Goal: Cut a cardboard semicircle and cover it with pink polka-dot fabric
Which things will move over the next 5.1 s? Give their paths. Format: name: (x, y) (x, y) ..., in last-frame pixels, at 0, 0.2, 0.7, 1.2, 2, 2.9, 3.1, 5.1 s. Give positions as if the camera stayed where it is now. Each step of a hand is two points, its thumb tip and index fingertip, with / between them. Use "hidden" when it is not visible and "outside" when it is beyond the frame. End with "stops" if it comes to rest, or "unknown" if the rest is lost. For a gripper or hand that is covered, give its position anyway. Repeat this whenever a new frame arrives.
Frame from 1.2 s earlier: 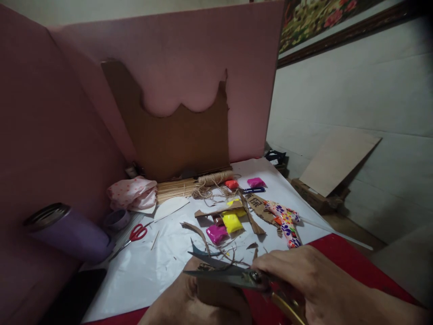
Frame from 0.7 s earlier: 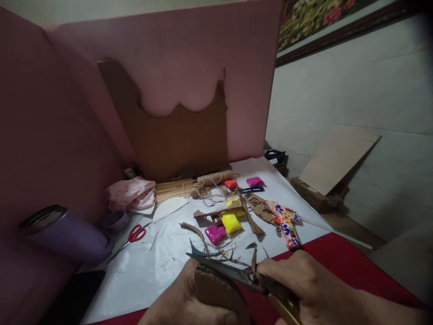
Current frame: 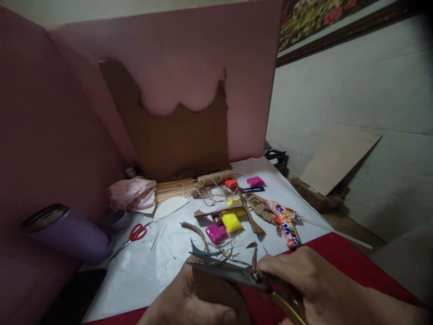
large gold-handled scissors: (258, 279) (257, 270) (256, 277) (256, 278) (255, 252) (252, 265) (252, 266) (246, 234)
plain brown cardboard semicircle: (219, 294) (221, 290) (221, 299) (221, 299) (222, 290) (222, 288) (222, 290) (230, 288)
left hand: outside outside outside outside outside/(242, 322) (214, 284)/(223, 275) (213, 281)/(224, 276) (213, 270)/(227, 282)
right hand: outside/(274, 303) (272, 322)/(278, 301) outside/(268, 294) outside/(272, 296) (262, 301)/(269, 282) (249, 291)/(233, 259) (250, 287)/(233, 258) (246, 265)/(234, 246)

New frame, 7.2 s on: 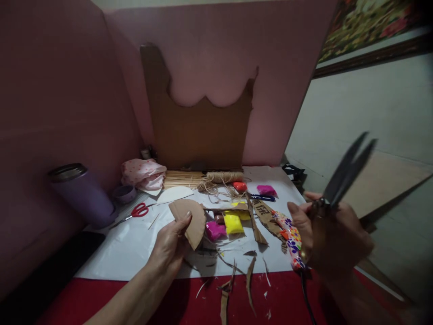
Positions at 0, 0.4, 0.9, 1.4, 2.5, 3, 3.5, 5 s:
large gold-handled scissors: (323, 208) (283, 214) (284, 214) (289, 213) (274, 212) (274, 213) (269, 212) (277, 208)
plain brown cardboard semicircle: (190, 221) (200, 228) (169, 205) (168, 210) (163, 211) (146, 224) stops
pink polka-dot fabric: (143, 173) (143, 173) (143, 173) (143, 173) (143, 173) (146, 168) (149, 163) (165, 167)
left hand: (190, 216)/(193, 213) (202, 216)/(201, 215) (167, 199)/(166, 198) (164, 204)/(161, 201) (165, 216)/(161, 207) unknown
right hand: (289, 205)/(305, 196) (270, 216)/(276, 207) (273, 216)/(278, 207) (273, 216)/(280, 208) (265, 217)/(269, 207) (267, 218)/(271, 209) (263, 216)/(266, 207) (260, 216)/(262, 205)

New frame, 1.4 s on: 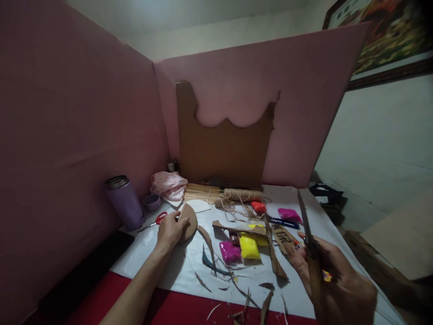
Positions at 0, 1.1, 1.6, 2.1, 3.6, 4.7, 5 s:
large gold-handled scissors: (311, 247) (295, 243) (294, 245) (289, 242) (297, 240) (269, 87) (263, 111)
plain brown cardboard semicircle: (188, 221) (183, 222) (169, 233) stops
pink polka-dot fabric: (168, 186) (168, 186) (172, 181) (175, 176) (191, 189) (182, 153) (190, 175)
left hand: (185, 215)/(182, 212) (185, 227)/(182, 218) unknown
right hand: (293, 248)/(302, 239) (283, 247)/(289, 236) (285, 248)/(291, 239) (282, 245)/(286, 236) (277, 245)/(281, 233) (263, 94)/(266, 96) (250, 119)/(254, 119)

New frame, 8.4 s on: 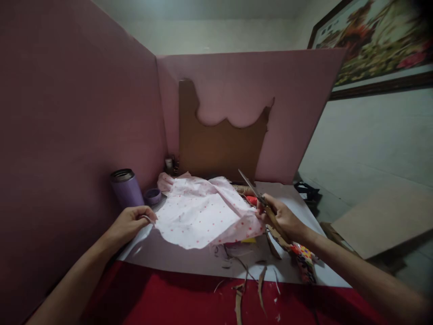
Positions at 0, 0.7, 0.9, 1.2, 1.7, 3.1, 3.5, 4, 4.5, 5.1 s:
large gold-handled scissors: (265, 206) (263, 217) (263, 206) (250, 201) (260, 195) (249, 200) (251, 200) (249, 195) (248, 200) hidden
pink polka-dot fabric: (200, 214) (201, 212) (198, 215) (197, 217) (195, 203) (202, 207) (204, 208) (202, 204) stops
left hand: (152, 221)/(155, 223) (211, 235)/(212, 221) (222, 240)/(224, 243) (219, 240)/(221, 247) unknown
right hand: (258, 214)/(262, 211) (257, 230)/(258, 223) (254, 215)/(259, 211) (245, 205)/(251, 202) (256, 201)/(260, 201) (252, 209)/(250, 206) (254, 210)/(253, 206) (248, 200)/(251, 199) (245, 200)/(246, 198) unknown

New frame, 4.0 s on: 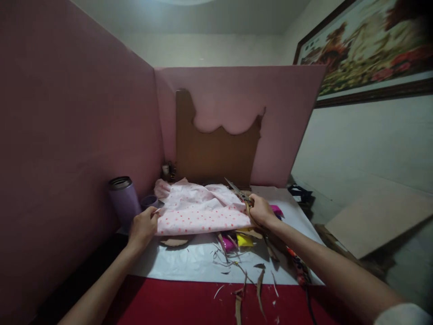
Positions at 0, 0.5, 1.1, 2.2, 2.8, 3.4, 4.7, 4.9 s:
large gold-handled scissors: (245, 200) (245, 204) hidden (243, 193) (255, 210) (219, 222) (232, 210) (234, 215)
pink polka-dot fabric: (200, 209) (198, 209) (196, 210) (191, 221) (190, 219) (177, 218) (188, 214) (187, 213)
left hand: (162, 212)/(160, 211) (188, 225)/(191, 219) (206, 230)/(215, 219) (172, 248)/(182, 243) (213, 245)/(221, 239) (213, 225)/(213, 232) (184, 246)/(188, 245) (185, 243)/(187, 245)

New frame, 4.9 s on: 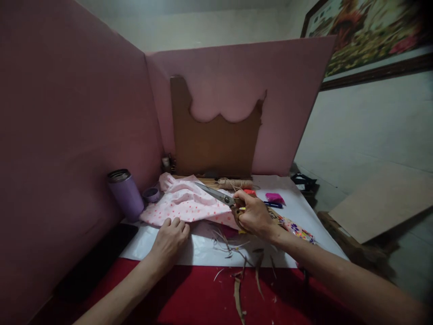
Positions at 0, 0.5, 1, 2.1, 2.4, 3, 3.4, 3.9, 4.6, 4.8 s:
large gold-handled scissors: (232, 203) (236, 233) (257, 222) (305, 209) (301, 211) (293, 205) (285, 205) (261, 204) (243, 207) (243, 208)
plain brown cardboard semicircle: hidden (153, 248) (134, 267) (162, 236) (150, 245) (146, 236) stops
cardboard semicircle with dark patch: hidden (165, 228) (210, 245) (269, 220) (266, 224) (260, 221) (252, 220) (233, 220) (219, 221) (219, 222)
pink polka-dot fabric: (186, 203) (192, 210) (195, 210) (195, 210) (195, 210) (195, 210) (195, 210) (191, 209) stops
left hand: (184, 231)/(188, 233) (139, 243)/(154, 229) (178, 244)/(186, 241) (164, 241)/(162, 225) (149, 251)/(150, 240) (190, 239)/(193, 228) (210, 240)/(208, 244) (210, 233)/(212, 228) (212, 244)/(208, 239) (209, 239)/(209, 235)
right hand: (236, 209)/(233, 205) (243, 242)/(244, 240) (242, 249)/(249, 236) (284, 218)/(299, 214) (280, 219)/(295, 215) (274, 218)/(287, 215) (267, 218)/(279, 213) (248, 218)/(258, 212) (232, 222)/(239, 214) (235, 222)/(242, 214)

